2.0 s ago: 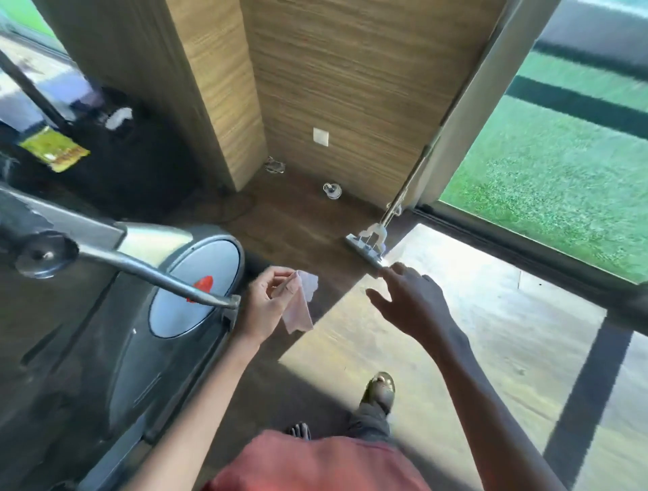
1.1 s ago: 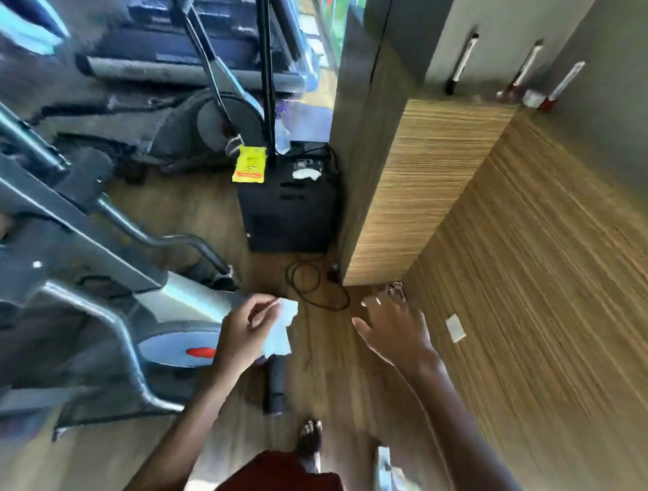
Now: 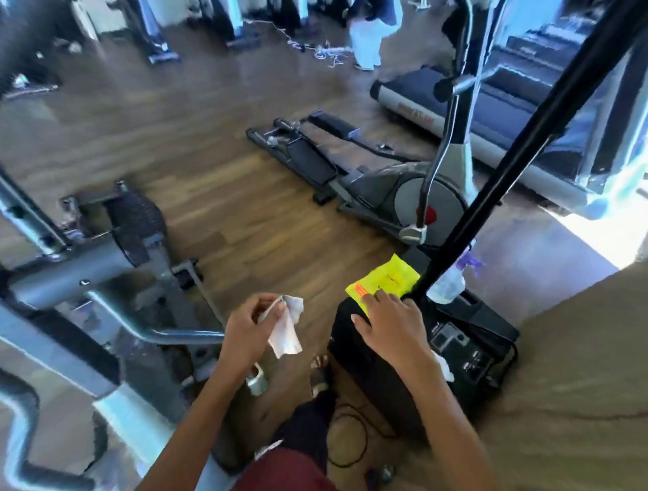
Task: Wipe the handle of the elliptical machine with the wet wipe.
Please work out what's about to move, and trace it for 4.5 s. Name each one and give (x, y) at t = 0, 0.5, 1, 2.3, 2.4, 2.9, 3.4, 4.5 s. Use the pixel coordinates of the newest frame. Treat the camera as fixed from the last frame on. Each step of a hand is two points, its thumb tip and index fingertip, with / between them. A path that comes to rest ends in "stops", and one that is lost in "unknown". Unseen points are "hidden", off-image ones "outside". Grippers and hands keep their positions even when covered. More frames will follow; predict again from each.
white wet wipe: (286, 325) (287, 194) (289, 113) outside outside outside outside outside
left hand: (282, 303)/(284, 300) (280, 180)/(281, 177) (286, 101)/(286, 101) outside outside outside outside outside
right hand: (354, 312)/(364, 298) (337, 186)/(341, 182) (326, 108)/(331, 108) outside outside outside outside outside

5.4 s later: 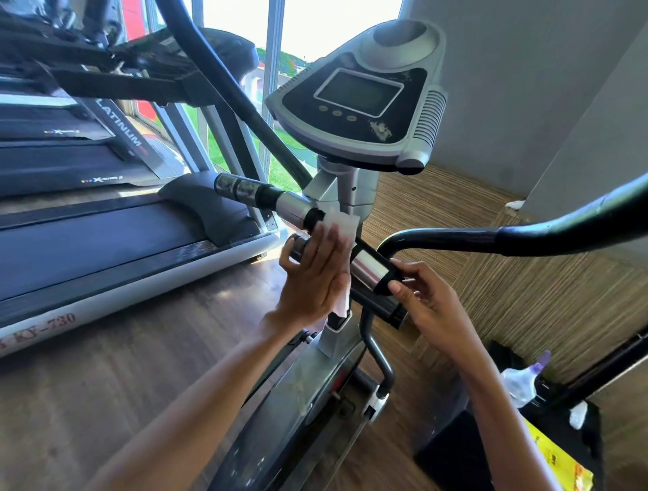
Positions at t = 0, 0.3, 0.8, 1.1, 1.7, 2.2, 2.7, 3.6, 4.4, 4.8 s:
white wet wipe: (343, 248) (334, 245) (256, 214) (248, 182) (257, 212) (260, 218) (255, 213) (239, 192) (259, 208) (239, 205)
left hand: (339, 262)/(343, 224) (337, 256)/(336, 224) (231, 209)/(235, 194) (244, 189)/(248, 169) (247, 203)/(254, 182) (249, 191)/(260, 176) (240, 191)/(250, 173) (228, 187)/(218, 167) (244, 191)/(255, 174) (225, 191)/(214, 176)
right hand: (390, 286)/(389, 264) (391, 286)/(389, 265) (312, 223)/(315, 216) (282, 222)/(289, 187) (293, 215)/(287, 185) (298, 215)/(288, 182) (296, 217)/(287, 183) (302, 219)/(288, 182) (298, 216)/(288, 184) (304, 221)/(288, 183)

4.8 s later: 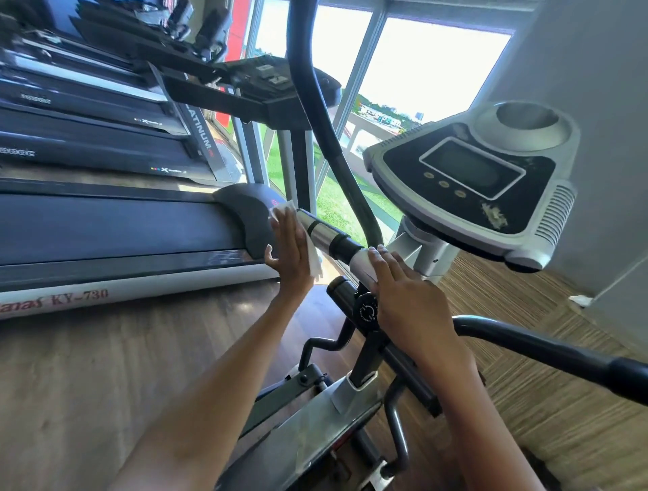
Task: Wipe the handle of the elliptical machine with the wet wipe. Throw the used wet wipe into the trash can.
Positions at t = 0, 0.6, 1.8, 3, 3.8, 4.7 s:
white wet wipe: (309, 246) (323, 249) outside outside (489, 351) (458, 281)
left hand: (301, 231)/(290, 211) (320, 240)/(316, 213) outside outside (488, 342)/(489, 340) (460, 276)/(458, 278)
right hand: (378, 285)/(371, 242) (375, 287)/(373, 242) outside outside (513, 355)/(512, 354) (476, 292)/(477, 295)

